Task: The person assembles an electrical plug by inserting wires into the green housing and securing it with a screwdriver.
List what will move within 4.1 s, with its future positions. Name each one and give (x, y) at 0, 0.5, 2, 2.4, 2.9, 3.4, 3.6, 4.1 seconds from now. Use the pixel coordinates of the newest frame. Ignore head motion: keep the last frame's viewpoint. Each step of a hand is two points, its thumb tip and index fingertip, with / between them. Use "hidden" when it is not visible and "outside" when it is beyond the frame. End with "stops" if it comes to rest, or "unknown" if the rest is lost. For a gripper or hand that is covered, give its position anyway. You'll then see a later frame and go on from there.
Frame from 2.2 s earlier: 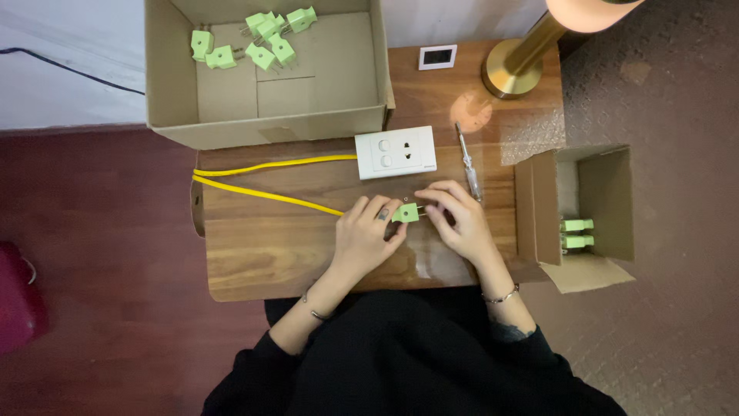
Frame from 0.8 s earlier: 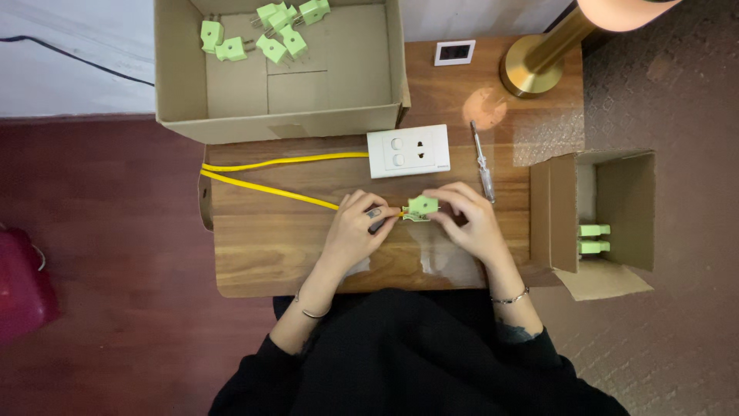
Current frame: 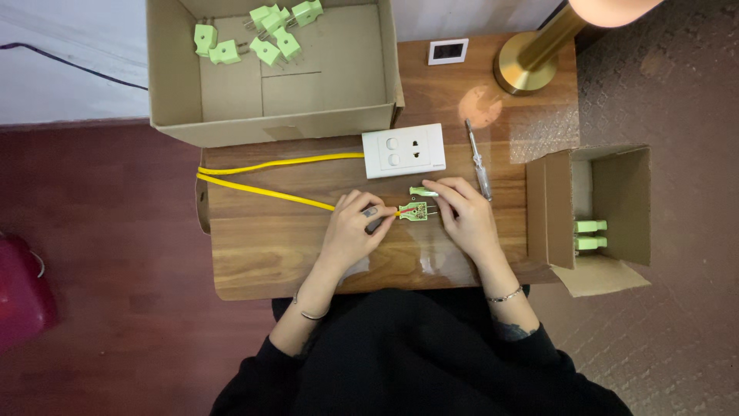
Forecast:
green plug cover: (423, 192) (422, 193) (436, 181) stops
right hand: (438, 197)/(425, 186) (435, 197)/(424, 190) (437, 203)/(433, 204) (437, 206)/(435, 207) (441, 204)/(440, 204) (445, 202)/(443, 201) (445, 201)/(443, 199) (430, 217)/(431, 211)

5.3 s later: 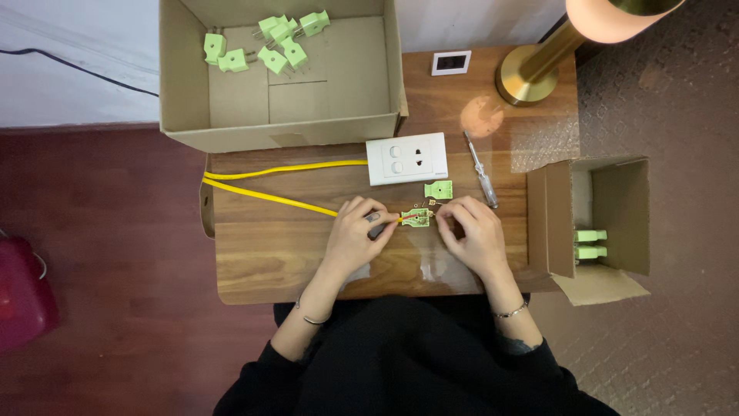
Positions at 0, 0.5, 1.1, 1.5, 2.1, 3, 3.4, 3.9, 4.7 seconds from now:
left hand: (394, 224)/(396, 221) (390, 225)/(393, 223) (385, 213)/(390, 209) (398, 201)/(403, 199) (388, 198)/(394, 195) (415, 229)/(416, 209) (412, 231)/(414, 205) (410, 229)/(409, 210) (409, 229)/(409, 211)
right hand: (440, 218)/(439, 217) (437, 216)/(437, 210) (425, 225)/(427, 208) (427, 226)/(425, 208) (425, 229)/(425, 211) (430, 223)/(431, 207) (440, 217)/(441, 212) (434, 219)/(433, 218) (430, 219)/(429, 217)

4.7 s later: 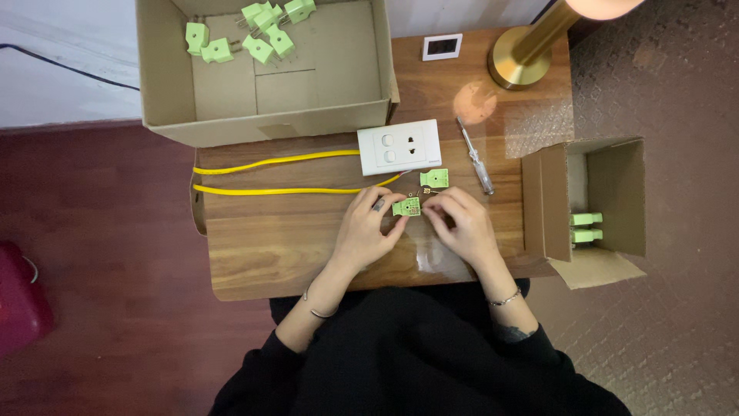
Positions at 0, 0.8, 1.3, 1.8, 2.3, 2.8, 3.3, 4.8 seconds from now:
green plug cover: (434, 178) (434, 178) (434, 178) (436, 182) (434, 182) (434, 182) (435, 182) (410, 206)
metal plug prong: (432, 191) (425, 201) (423, 203) (423, 203) (425, 203) (425, 203) (424, 201) hidden
right hand: (425, 209)/(424, 206) (431, 201)/(431, 200) (429, 199)/(428, 199) (438, 190)/(438, 181) (437, 189)/(439, 183) (437, 190)/(440, 183) (436, 191)/(441, 183) (412, 217)/(413, 197)

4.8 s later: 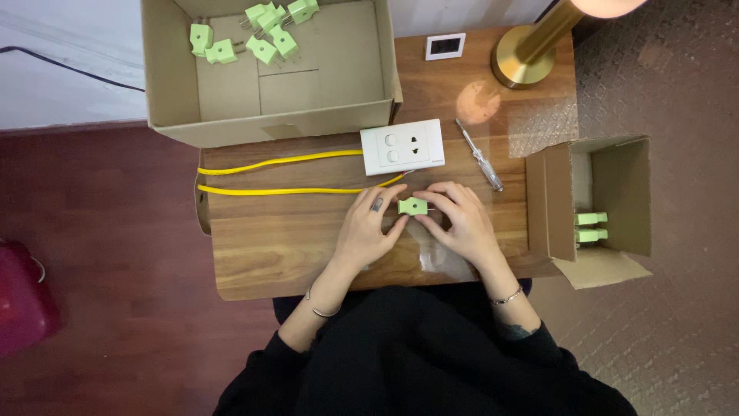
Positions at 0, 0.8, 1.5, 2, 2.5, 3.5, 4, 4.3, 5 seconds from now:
left hand: (404, 217)/(405, 188) (407, 214)/(402, 206) (406, 221)/(407, 206) (414, 225)/(412, 196) (383, 211)/(388, 202) (410, 213)/(408, 209) (411, 213)/(409, 204) (411, 219)/(409, 211) (408, 220)/(408, 213)

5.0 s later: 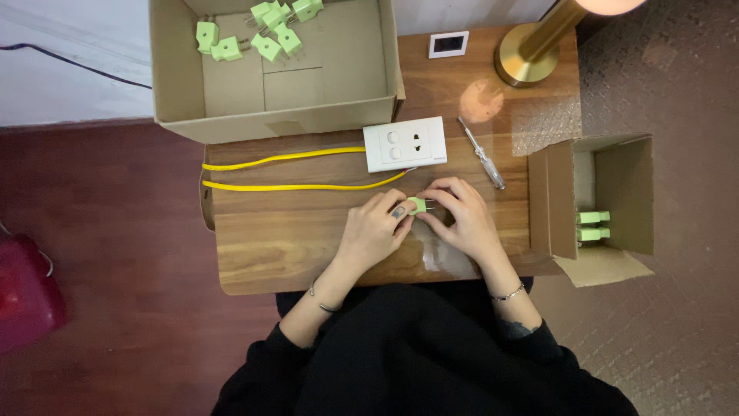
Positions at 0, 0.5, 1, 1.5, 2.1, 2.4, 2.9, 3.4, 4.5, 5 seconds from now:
green plug cover: (416, 206) (417, 205) (418, 210) (408, 189) (409, 191) (411, 193) (412, 197) (414, 198) (408, 191) (403, 188)
green plug base: (416, 205) (417, 205) (418, 207) (407, 188) (407, 190) (410, 192) (411, 195) (411, 195) (407, 190) (402, 187)
metal plug prong: (431, 208) (432, 210) (423, 190) (415, 171) (417, 174) (420, 176) hidden hidden (415, 172) (411, 171)
metal plug prong: (431, 200) (432, 202) (427, 189) (422, 176) (424, 178) (427, 181) (427, 183) (427, 184) (422, 177) (418, 175)
clear-handled screwdriver: (480, 153) (480, 153) (480, 153) (480, 153) (480, 153) (480, 153) (480, 153) (480, 153) (479, 157) (496, 184)
small metal screw: hidden hidden hidden hidden (424, 195) (429, 194) (420, 201) (418, 202) (409, 193) (405, 190)
left hand: (410, 218)/(410, 211) (410, 218)/(414, 206) (403, 214)/(413, 204) (409, 202)/(407, 190) (409, 203)/(407, 191) (411, 205)/(410, 194) (415, 210)/(417, 198) (417, 211)/(419, 199) (408, 201)/(408, 192) (402, 197)/(403, 187)
right hand: (418, 214)/(420, 196) (419, 217)/(422, 197) (418, 217)/(421, 199) (430, 193)/(426, 189) (426, 193)/(425, 194) (432, 190)/(429, 194) (424, 198)/(424, 199) (423, 198)/(421, 200) (481, 177)/(494, 173) (498, 192)/(506, 187)

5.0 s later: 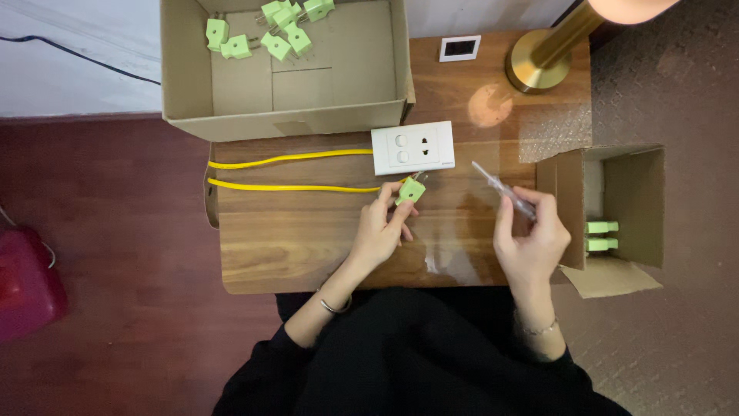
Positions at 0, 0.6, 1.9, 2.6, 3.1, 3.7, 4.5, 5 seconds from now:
clear-handled screwdriver: (505, 191) (446, 220) stops
right hand: (506, 199)/(515, 194) (463, 237)/(457, 230) (451, 227)/(458, 212) (453, 225)/(458, 217) (456, 226)/(460, 216) (457, 232)/(468, 216) (453, 228)/(458, 220) (456, 227)/(458, 215)

